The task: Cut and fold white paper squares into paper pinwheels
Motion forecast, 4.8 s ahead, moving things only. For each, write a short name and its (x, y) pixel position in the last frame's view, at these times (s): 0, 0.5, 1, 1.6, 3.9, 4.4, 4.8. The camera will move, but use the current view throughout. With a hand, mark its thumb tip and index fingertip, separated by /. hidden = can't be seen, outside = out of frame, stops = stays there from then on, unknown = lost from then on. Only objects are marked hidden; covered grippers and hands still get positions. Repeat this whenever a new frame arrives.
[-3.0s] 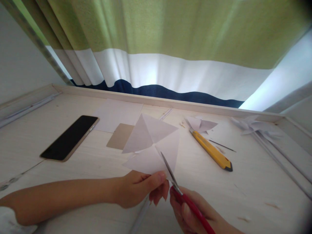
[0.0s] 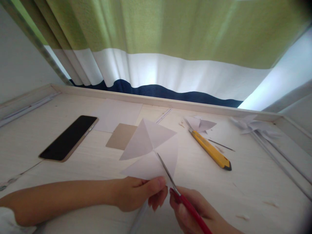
left hand: (171, 178)/(155, 209) (169, 178)/(154, 206) (159, 158)/(149, 184) (157, 158)/(148, 186) (156, 157)/(148, 185) (156, 157)/(149, 185) (157, 156)/(149, 182)
right hand: (178, 205)/(166, 217) (172, 210)/(177, 213) (171, 208)/(180, 214) (175, 211)/(181, 219) unknown

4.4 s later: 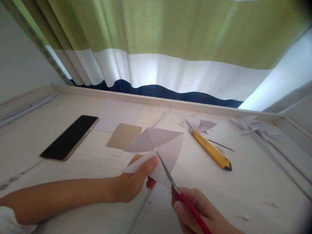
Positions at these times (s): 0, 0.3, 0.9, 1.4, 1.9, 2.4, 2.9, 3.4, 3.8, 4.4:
white paper square with diagonal cuts: (156, 149) (156, 148) (153, 153) (166, 153) (173, 156) (172, 160) (173, 156) (159, 135) (150, 125) (153, 129)
red-handled scissors: (178, 192) (177, 190) (177, 188) (218, 148) (209, 156) (209, 163) (212, 164) (202, 168) (186, 184) (181, 188)
left hand: (157, 156)/(149, 184) (157, 156)/(150, 182) (156, 159)/(147, 176) (163, 163)/(151, 181) (151, 147)/(148, 176) (174, 198)/(170, 208) (168, 177)/(157, 199) (162, 155)/(152, 182) (154, 143)/(154, 167) (157, 148)/(148, 177)
right hand: (173, 200)/(183, 217) (175, 204)/(173, 214) (175, 207)/(172, 209) (202, 154)/(199, 152) (186, 167)/(197, 176) (184, 173)/(188, 180) (184, 172)/(188, 180) (207, 186)/(195, 190) (176, 213)/(176, 201) (177, 206)/(174, 205)

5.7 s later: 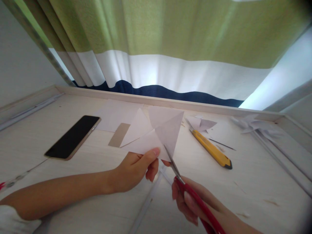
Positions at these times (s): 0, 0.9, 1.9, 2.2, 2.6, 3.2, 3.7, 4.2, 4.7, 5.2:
left hand: (158, 148)/(152, 179) (159, 148)/(154, 178) (161, 150)/(152, 180) (161, 150)/(153, 181) (160, 150)/(152, 182) (161, 150)/(153, 181) (159, 149)/(153, 181) (161, 150)/(153, 182) (162, 152)/(153, 182) (163, 153)/(151, 184)
right hand: (181, 193)/(176, 205) (180, 195)/(178, 208) (182, 194)/(183, 209) (183, 195)/(182, 210) (182, 195)/(182, 212) (184, 197)/(183, 213) (182, 195)/(179, 212) (182, 193)/(183, 209) (180, 196)/(183, 206) (179, 196)/(183, 206)

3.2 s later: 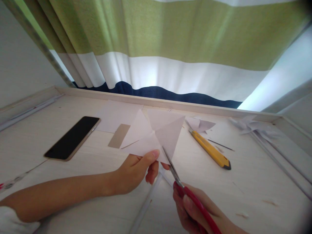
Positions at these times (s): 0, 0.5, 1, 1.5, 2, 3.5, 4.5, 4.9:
white paper square with diagonal cuts: (155, 132) (155, 132) (155, 132) (155, 133) (156, 134) (156, 135) (157, 138) (158, 139)
left hand: (161, 151)/(153, 181) (159, 150)/(153, 181) (160, 150)/(152, 183) (162, 153)/(152, 183) (163, 153)/(151, 184) (164, 154)/(153, 185) (161, 157)/(152, 188) (163, 158)/(153, 189)
right hand: (183, 197)/(183, 214) (181, 195)/(179, 212) (181, 193)/(183, 210) (180, 196)/(182, 207) (179, 196)/(182, 206) (181, 197)/(180, 209) stops

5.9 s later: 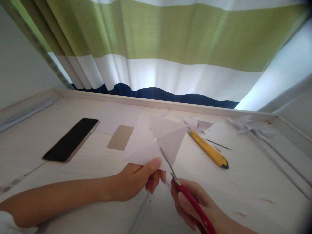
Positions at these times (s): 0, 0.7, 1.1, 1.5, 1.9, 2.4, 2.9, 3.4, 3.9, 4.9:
left hand: (162, 159)/(160, 185) (161, 162)/(159, 188) (162, 162)/(158, 189) (163, 163)/(156, 190) (164, 164)/(154, 192) (164, 165)/(152, 193) (162, 164)/(153, 193) (163, 165)/(154, 194) (162, 166)/(150, 195) (157, 157)/(152, 177)
right hand: (174, 196)/(173, 204) (176, 198)/(175, 211) (176, 196)/(176, 209) (178, 201)/(176, 208) (176, 197)/(176, 210) (180, 200)/(177, 210) (178, 202)/(177, 208) (179, 201)/(174, 208) (179, 200)/(178, 213) (165, 195)/(178, 208)

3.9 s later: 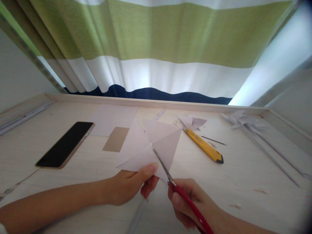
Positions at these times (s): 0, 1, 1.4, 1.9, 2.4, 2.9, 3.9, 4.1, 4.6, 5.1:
white paper square with diagonal cuts: (151, 144) (150, 144) (132, 137) (136, 183) (148, 191) (138, 182) (128, 175) (125, 178) (117, 179) (122, 181)
red-handled scissors: (174, 185) (173, 181) (184, 191) (192, 159) (187, 187) (171, 189) (167, 175) (165, 180) (156, 195) (159, 200)
left hand: (156, 165)/(145, 195) (150, 157)/(147, 177) (131, 140)/(138, 134) (138, 201)/(141, 188) outside/(149, 207) (144, 218)/(151, 201) (142, 202)/(145, 189) (140, 205)/(143, 190) (133, 204)/(141, 194) (139, 208)/(143, 195)
right hand: (172, 197)/(173, 210) (160, 194)/(174, 206) (176, 208)/(182, 206) (181, 180)/(182, 159) (167, 210)/(176, 196) (148, 205)/(156, 198) (161, 193)/(159, 184) (160, 197)/(156, 183) (154, 212)/(156, 199) (153, 219)/(158, 198)

